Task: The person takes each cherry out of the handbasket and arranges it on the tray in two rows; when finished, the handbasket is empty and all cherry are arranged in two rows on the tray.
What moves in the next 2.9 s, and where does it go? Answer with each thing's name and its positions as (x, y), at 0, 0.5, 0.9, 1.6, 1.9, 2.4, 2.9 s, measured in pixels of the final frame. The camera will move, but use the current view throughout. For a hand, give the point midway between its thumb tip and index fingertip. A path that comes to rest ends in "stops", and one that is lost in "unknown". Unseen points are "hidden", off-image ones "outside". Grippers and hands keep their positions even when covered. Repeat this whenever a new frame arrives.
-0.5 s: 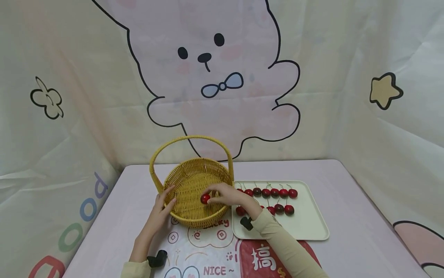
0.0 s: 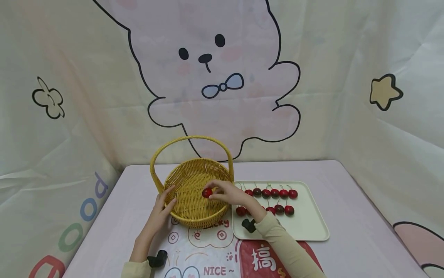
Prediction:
red cherry: (207, 193) (211, 195) (220, 193) (247, 193) (261, 194) (284, 197) (297, 204)
right hand: (209, 195) (212, 197) (220, 196) (249, 196) (263, 196) (286, 199) (299, 206)

